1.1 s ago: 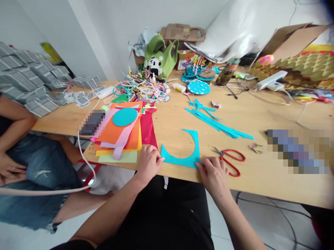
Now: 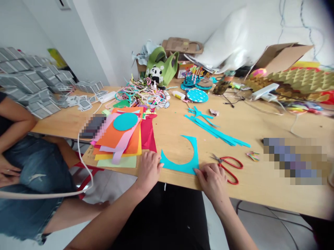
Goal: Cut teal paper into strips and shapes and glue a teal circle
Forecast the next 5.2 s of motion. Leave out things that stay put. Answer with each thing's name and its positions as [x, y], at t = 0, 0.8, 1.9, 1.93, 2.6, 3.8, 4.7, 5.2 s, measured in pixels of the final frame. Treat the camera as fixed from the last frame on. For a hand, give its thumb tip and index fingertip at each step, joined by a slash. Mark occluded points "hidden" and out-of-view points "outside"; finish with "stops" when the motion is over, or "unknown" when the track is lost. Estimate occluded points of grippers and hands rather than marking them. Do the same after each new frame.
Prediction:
teal paper sheet with circular cutout: [182, 168] [183, 168] [183, 168] [184, 168] [181, 166] [181, 167] [181, 169] [183, 177]
left hand: [161, 162]/[161, 162] [175, 181]/[178, 168] [179, 182]/[181, 166] [179, 183]/[181, 166] [179, 183]/[182, 167] [176, 181]/[175, 166] [167, 180]/[166, 168] [164, 183]/[169, 182]
right hand: [195, 169]/[202, 175] [196, 168]/[202, 176] [197, 169]/[202, 175] [196, 169]/[202, 175] [182, 181]/[183, 168] [183, 183]/[184, 170] [189, 186]/[192, 171] [190, 201]/[187, 195]

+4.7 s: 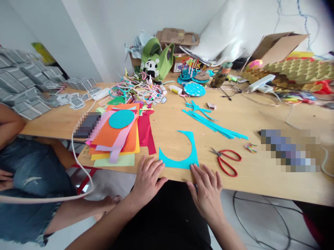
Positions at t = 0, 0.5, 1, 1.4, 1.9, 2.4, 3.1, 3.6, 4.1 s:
teal paper sheet with circular cutout: [180, 165] [183, 173] [191, 178] [180, 157] [182, 165] [182, 166] [181, 163] [181, 160] [180, 158]
left hand: [166, 177]/[165, 164] [163, 180]/[169, 179] [189, 200]/[188, 185] [171, 157]/[181, 151] [170, 166]/[173, 165] [166, 166]/[171, 165] [162, 157]/[164, 159] [164, 153]/[163, 156] [164, 150]/[164, 153]
right hand: [189, 181]/[192, 166] [191, 197]/[188, 190] [190, 172]/[192, 182] [197, 156]/[191, 148] [194, 169]/[190, 168] [199, 173]/[193, 170] [198, 163]/[200, 169] [198, 160]/[201, 169] [199, 160]/[201, 167]

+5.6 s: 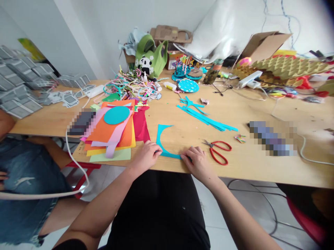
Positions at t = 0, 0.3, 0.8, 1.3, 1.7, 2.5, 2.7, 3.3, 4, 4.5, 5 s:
left hand: [160, 151]/[162, 155] [159, 151]/[160, 152] [158, 149]/[159, 151] [158, 150]/[158, 148] [158, 150]/[157, 148] [157, 150]/[158, 146] [156, 150]/[158, 146] [156, 151]/[157, 148] [156, 150]/[156, 148] [155, 150]/[156, 148] [156, 150]/[158, 151]
right hand: [182, 155]/[183, 160] [183, 154]/[187, 159] [186, 153]/[191, 158] [189, 152]/[192, 156] [188, 152]/[193, 157] [191, 153]/[194, 160] stops

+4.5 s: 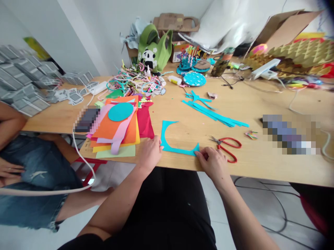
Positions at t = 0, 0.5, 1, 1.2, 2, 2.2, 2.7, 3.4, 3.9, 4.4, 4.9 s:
left hand: [160, 147]/[160, 145] [160, 147]/[162, 148] [167, 153]/[168, 155] [166, 158]/[169, 152] [178, 164]/[179, 151] [181, 166]/[183, 151] [182, 166]/[183, 150] [182, 167]/[183, 151] [181, 166]/[183, 151] [180, 164]/[176, 148] [175, 162]/[170, 149]
right hand: [196, 151]/[202, 158] [196, 151]/[202, 158] [196, 152]/[202, 158] [196, 151]/[202, 158] [197, 150]/[202, 158] [196, 150]/[202, 158] [188, 160]/[190, 149] [200, 164]/[201, 153] [201, 205]/[214, 214] [181, 170]/[184, 153] [191, 166]/[188, 152]

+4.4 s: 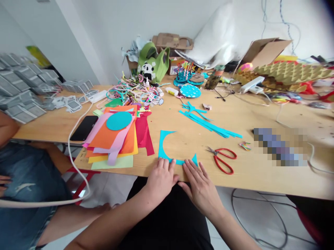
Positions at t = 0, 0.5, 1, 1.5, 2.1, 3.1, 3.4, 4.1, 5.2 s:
teal paper sheet with circular cutout: [177, 162] [177, 162] [180, 162] [175, 134] [174, 122] [173, 124] [172, 126] [175, 127] [172, 126]
left hand: [178, 175]/[174, 159] [173, 173]/[168, 160] [168, 166]/[171, 156] [170, 132]/[170, 122] [166, 121]/[166, 109] [169, 118]/[166, 125] [165, 120]/[165, 125] [169, 120]/[167, 128] [165, 118]/[164, 127]
right hand: [180, 183]/[182, 164] [189, 178]/[186, 164] [195, 167]/[195, 163] [197, 149]/[196, 149] [177, 121]/[178, 124] [178, 120]/[179, 127] [179, 121]/[178, 128] [184, 118]/[182, 127] [178, 122]/[177, 129]

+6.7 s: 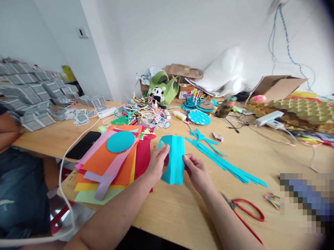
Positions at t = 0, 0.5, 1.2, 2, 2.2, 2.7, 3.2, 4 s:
teal paper sheet with circular cutout: [175, 158] [173, 160] [174, 159] [168, 154] [168, 151] [157, 145] [159, 147] [159, 147]
red-handled scissors: [242, 212] [242, 212] [242, 212] [237, 210] [217, 176] [186, 175] [182, 177] [182, 177]
left hand: [170, 146]/[168, 157] [177, 158]/[174, 158] [180, 160]/[178, 156] [175, 151]/[171, 149] [173, 150]/[169, 147] [160, 141]/[157, 140] [162, 142]/[158, 142] [162, 143]/[158, 144]
right hand: [184, 157]/[184, 163] [182, 158]/[182, 164] [183, 156]/[182, 163] [245, 215]/[236, 207] [217, 175]/[214, 172] [180, 171]/[180, 182] [174, 175]/[178, 184] [174, 175]/[179, 185]

